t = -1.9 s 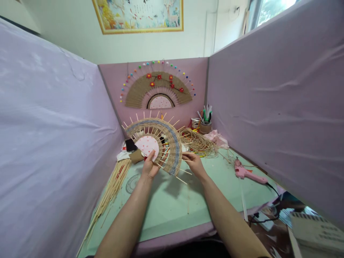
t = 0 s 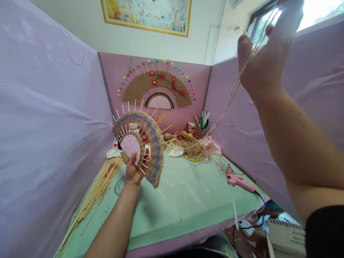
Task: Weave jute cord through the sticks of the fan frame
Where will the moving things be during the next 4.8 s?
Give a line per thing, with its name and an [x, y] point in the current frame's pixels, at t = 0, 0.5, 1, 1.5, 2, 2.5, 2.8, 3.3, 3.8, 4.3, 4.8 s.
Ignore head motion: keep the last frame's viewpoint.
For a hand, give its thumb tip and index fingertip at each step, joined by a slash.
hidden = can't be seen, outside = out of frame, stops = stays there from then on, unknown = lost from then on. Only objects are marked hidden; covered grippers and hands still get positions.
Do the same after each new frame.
woven semicircular fan frame: [139, 140] [141, 141] [143, 140] [144, 141] [143, 141] [141, 142] [145, 143] [149, 144] [146, 143] [143, 142] [140, 142]
jute cord strand: [232, 95] [190, 169] [177, 163] [178, 160] [180, 162] [180, 164] [176, 167] [180, 166] [181, 168] [185, 168] [186, 168]
left hand: [136, 154]/[142, 146] [139, 155]/[145, 148] [143, 154]/[146, 148] [145, 154]/[149, 148] [145, 153]/[148, 148] [144, 152]/[146, 146] [146, 152]/[150, 148] [155, 159]/[157, 150] [154, 158]/[156, 149] [154, 157]/[156, 150] [151, 156]/[154, 148]
right hand: [248, 37]/outside [205, 152]/[196, 143] [183, 149]/[174, 152] [180, 162]/[176, 159] [183, 163]/[178, 162] [183, 166]/[179, 165] [178, 169]/[173, 167] [180, 168]/[176, 166] [184, 171]/[179, 167] [189, 172]/[184, 170] [189, 172]/[185, 170]

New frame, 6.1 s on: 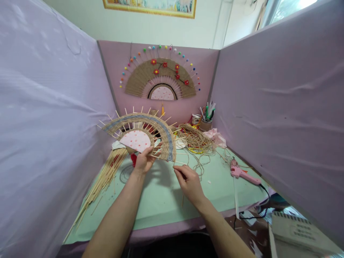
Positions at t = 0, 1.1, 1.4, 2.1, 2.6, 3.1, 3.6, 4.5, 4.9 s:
woven semicircular fan frame: [142, 134] [155, 138] [151, 138] [154, 139] [159, 141] [156, 140] [156, 141] [162, 146] [160, 145]
jute cord strand: [174, 167] [185, 164] [182, 165] [181, 170] [188, 164] [192, 161] [193, 167] [191, 163] [196, 162]
left hand: [154, 147]/[156, 142] [160, 152]/[165, 146] [156, 149]/[161, 142] [157, 151]/[163, 145] [159, 154]/[165, 147] [158, 154]/[165, 149] [153, 154]/[160, 150] [151, 146]/[163, 146] [146, 144]/[160, 144]
right hand: [176, 171]/[172, 170] [185, 163]/[186, 168] [181, 165]/[180, 168] [178, 169]/[177, 176] [188, 163]/[186, 167] [194, 161]/[195, 165] [195, 166]/[194, 169] [192, 163]/[190, 166] [198, 162]/[197, 165]

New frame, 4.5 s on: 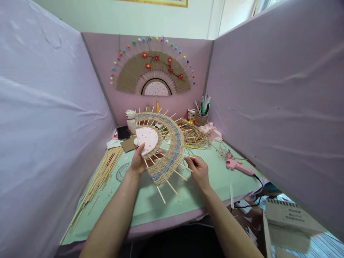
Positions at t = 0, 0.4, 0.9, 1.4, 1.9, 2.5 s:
woven semicircular fan frame: [157, 143] [155, 142] [156, 145] [157, 146] [149, 151] [150, 154]
jute cord strand: [186, 158] [191, 157] [193, 156] [188, 157] [184, 159] [191, 160]
left hand: [145, 144]/[157, 143] [140, 142]/[155, 141] [139, 144]/[154, 145] [142, 144]/[157, 146] [135, 148]/[148, 148] [134, 150]/[147, 151]
right hand: [187, 158]/[185, 161] [192, 157]/[192, 160] [195, 156]/[194, 159] [188, 156]/[187, 160] [186, 159]/[187, 163] [194, 158]/[194, 161]

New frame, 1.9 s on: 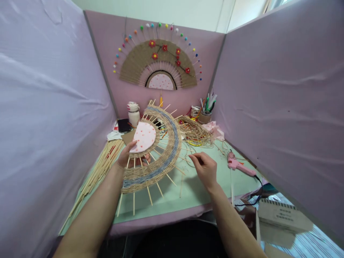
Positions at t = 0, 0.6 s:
jute cord strand: [189, 156] [197, 157]
right hand: [191, 156]/[191, 160] [199, 156]/[199, 159]

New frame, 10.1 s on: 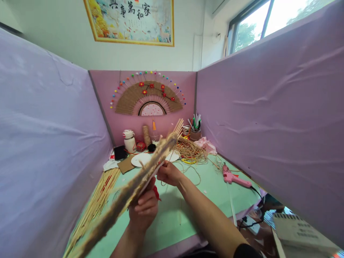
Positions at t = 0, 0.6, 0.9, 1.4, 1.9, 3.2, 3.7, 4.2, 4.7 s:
woven semicircular fan frame: hidden [144, 147] [148, 145] [140, 150] [147, 152] [154, 161] [154, 161] [157, 162] [160, 162]
jute cord strand: [192, 171] [192, 171] [192, 171] [192, 171] [182, 173] [189, 175] [189, 174] [191, 178] [185, 173]
right hand: [156, 169]/[160, 169] [164, 156]/[166, 162] [166, 157]/[167, 160] [160, 162]/[161, 171] [183, 173]/[184, 180] [190, 173]/[191, 177] [189, 173]/[191, 177] [191, 176]/[193, 180] [184, 172]/[184, 175]

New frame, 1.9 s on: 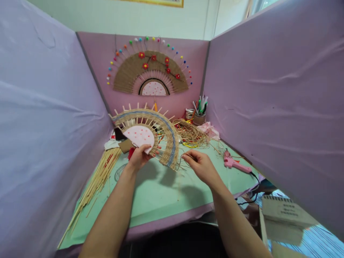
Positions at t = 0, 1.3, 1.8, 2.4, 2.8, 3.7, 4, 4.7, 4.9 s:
woven semicircular fan frame: [147, 133] [153, 143] [154, 142] [157, 144] [160, 144] [154, 141] [155, 141] [159, 145] [159, 144]
jute cord strand: [182, 156] [190, 158] [189, 158] [191, 162] [185, 156] [175, 169] [175, 165] [192, 154] [194, 154]
right hand: [183, 156]/[184, 162] [191, 157]/[192, 160] [190, 157]/[192, 160] [192, 160]/[193, 163] [185, 155]/[185, 158] [172, 164]/[173, 162] [172, 163]/[172, 162] [194, 154]/[193, 157] [196, 153]/[195, 156]

